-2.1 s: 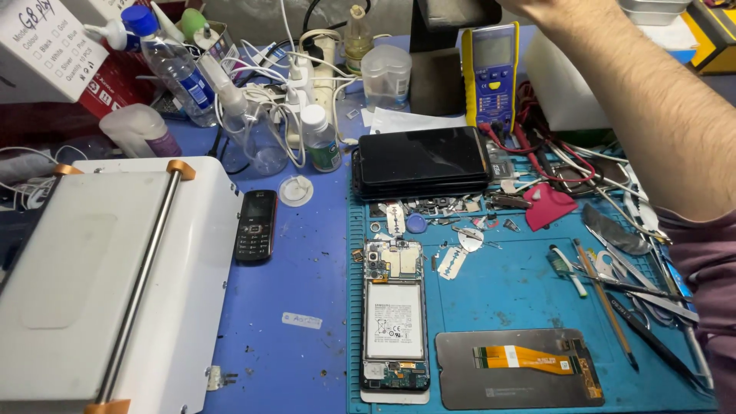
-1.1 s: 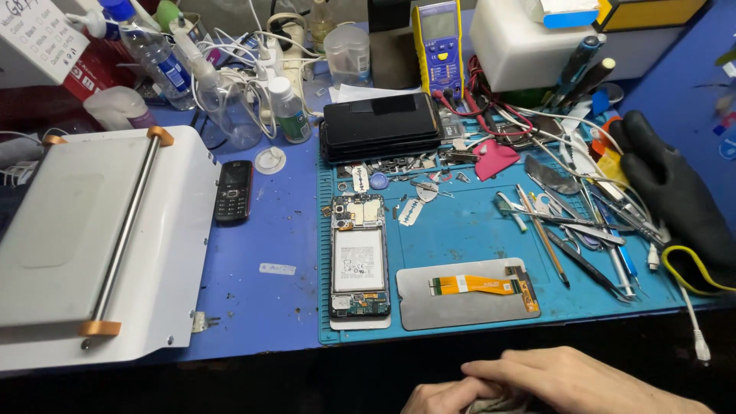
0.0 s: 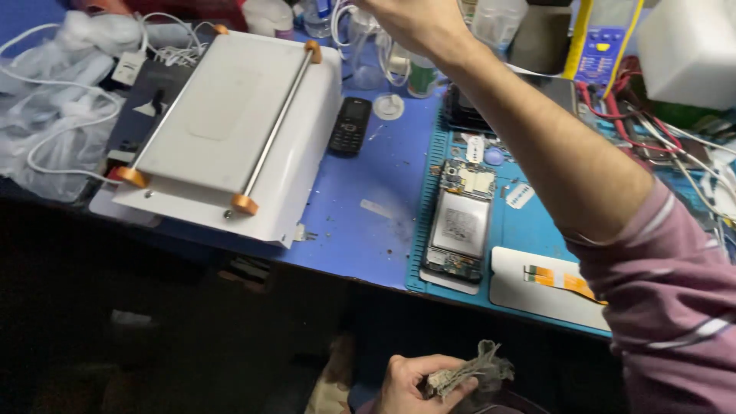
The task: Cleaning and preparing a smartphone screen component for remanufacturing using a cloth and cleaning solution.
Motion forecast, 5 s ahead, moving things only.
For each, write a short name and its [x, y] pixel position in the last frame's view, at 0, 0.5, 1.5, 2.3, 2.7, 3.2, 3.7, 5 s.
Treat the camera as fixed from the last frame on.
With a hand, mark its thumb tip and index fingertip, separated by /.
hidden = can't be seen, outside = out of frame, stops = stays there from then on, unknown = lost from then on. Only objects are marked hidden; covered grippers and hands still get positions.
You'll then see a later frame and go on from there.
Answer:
gray cleaning cloth: [474, 371] [387, 346] [358, 317] [373, 347] [384, 351] [418, 349] [587, 366] [667, 397]
clear plastic spray bottle: [402, 91] [450, 129] [494, 352] [378, 79] [363, 70] [347, 69] [347, 69] hidden
left hand: [467, 386]/[465, 372] [370, 349]/[380, 336] [336, 330]/[354, 296] [355, 350]/[369, 334] [365, 358]/[372, 342] [400, 357]/[405, 346] [575, 365]/[564, 356] outside/[643, 388]

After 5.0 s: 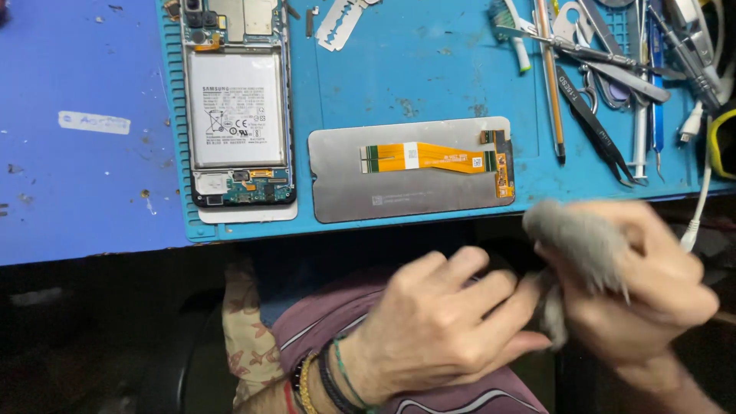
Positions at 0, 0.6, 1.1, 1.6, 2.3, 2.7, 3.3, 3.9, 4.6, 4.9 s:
gray cleaning cloth: [572, 255] [532, 173] [526, 171] [530, 171] [523, 155] [507, 147] [529, 140] [523, 160] [536, 173] [531, 151]
left hand: [548, 324]/[537, 277] [464, 184]/[471, 168] [461, 181]/[471, 164] [466, 178]/[460, 185] [462, 174]/[462, 180] [462, 180]/[460, 181] stops
right hand: [546, 244]/[556, 233] [550, 219]/[517, 181] [545, 213]/[516, 179] [551, 213]/[522, 179] [533, 177]/[523, 152] [512, 161]/[506, 136] [539, 159]/[529, 123] [549, 197]/[515, 169] [552, 201]/[529, 180] [548, 179]/[523, 160]

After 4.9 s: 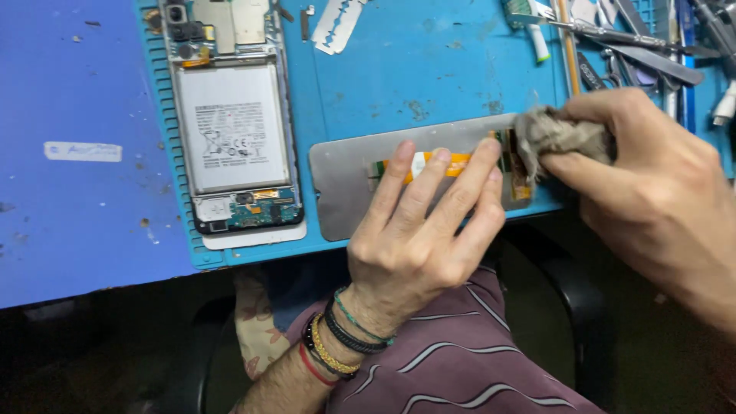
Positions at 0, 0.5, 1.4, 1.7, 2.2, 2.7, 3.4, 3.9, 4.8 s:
gray cleaning cloth: [558, 138] [546, 151] [602, 206] [542, 155] [543, 169] [576, 242] [532, 134] [542, 180] [542, 145]
right hand: [577, 168]/[550, 149] [562, 187]/[537, 160] [600, 239]/[588, 204] [557, 191]/[533, 162] [557, 209]/[535, 175] [601, 285]/[575, 248] [548, 171]/[523, 148] [576, 227]/[542, 187] [559, 189]/[533, 156]

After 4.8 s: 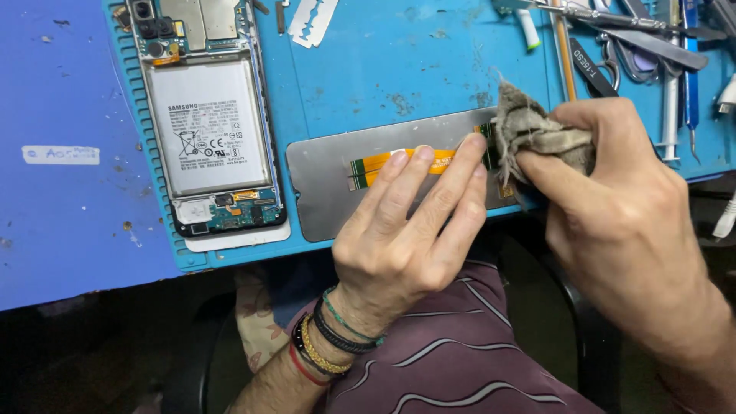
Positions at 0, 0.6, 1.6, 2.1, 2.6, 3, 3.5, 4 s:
gray cleaning cloth: [538, 138] [579, 226] [533, 177] [546, 208] [536, 238] [521, 213] [539, 216] [547, 209]
right hand: [557, 184]/[528, 151] [584, 259]/[582, 228] [556, 215]/[520, 174] [566, 254]/[532, 214] [560, 279]/[526, 252] [528, 244]/[517, 224] [573, 256]/[530, 234] [580, 247]/[537, 221]

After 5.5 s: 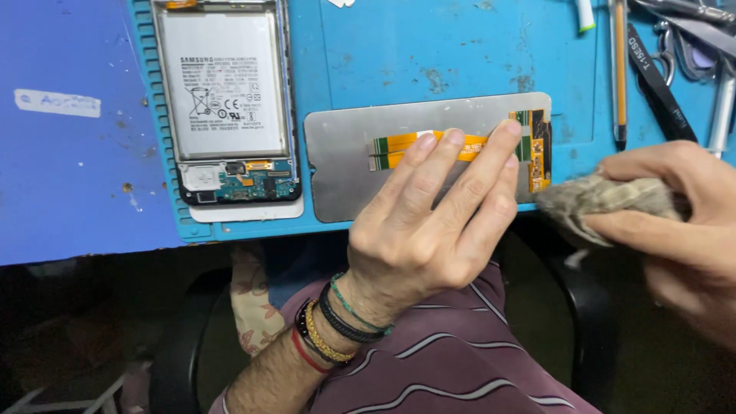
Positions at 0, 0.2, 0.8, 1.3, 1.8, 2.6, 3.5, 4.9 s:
gray cleaning cloth: [604, 207] [579, 208] [607, 203] stops
right hand: [637, 250]/[589, 214] [607, 253]/[562, 220] [633, 245]/[591, 220] [627, 244]/[585, 216] [625, 242]/[590, 214] [630, 250]/[580, 217] [612, 223]/[607, 175] [604, 227]/[592, 226]

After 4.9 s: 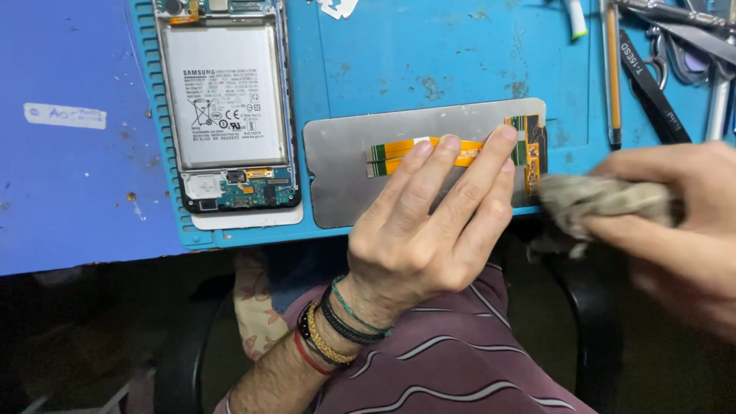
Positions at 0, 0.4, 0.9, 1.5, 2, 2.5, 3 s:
gray cleaning cloth: [598, 205] [592, 191] [560, 146] [555, 139] [531, 140] [565, 263] [528, 141]
left hand: [493, 166]/[500, 158] [492, 169]/[498, 161] [488, 168]/[495, 162] [489, 165]/[496, 157] [479, 165]/[492, 163] [480, 181]/[473, 205] [480, 175]/[473, 197]
right hand: [594, 227]/[583, 226] [597, 226]/[584, 198] [574, 181]/[547, 143] [559, 160]/[543, 133] [535, 163]/[520, 134] [609, 314]/[548, 280] [536, 182]/[508, 133]

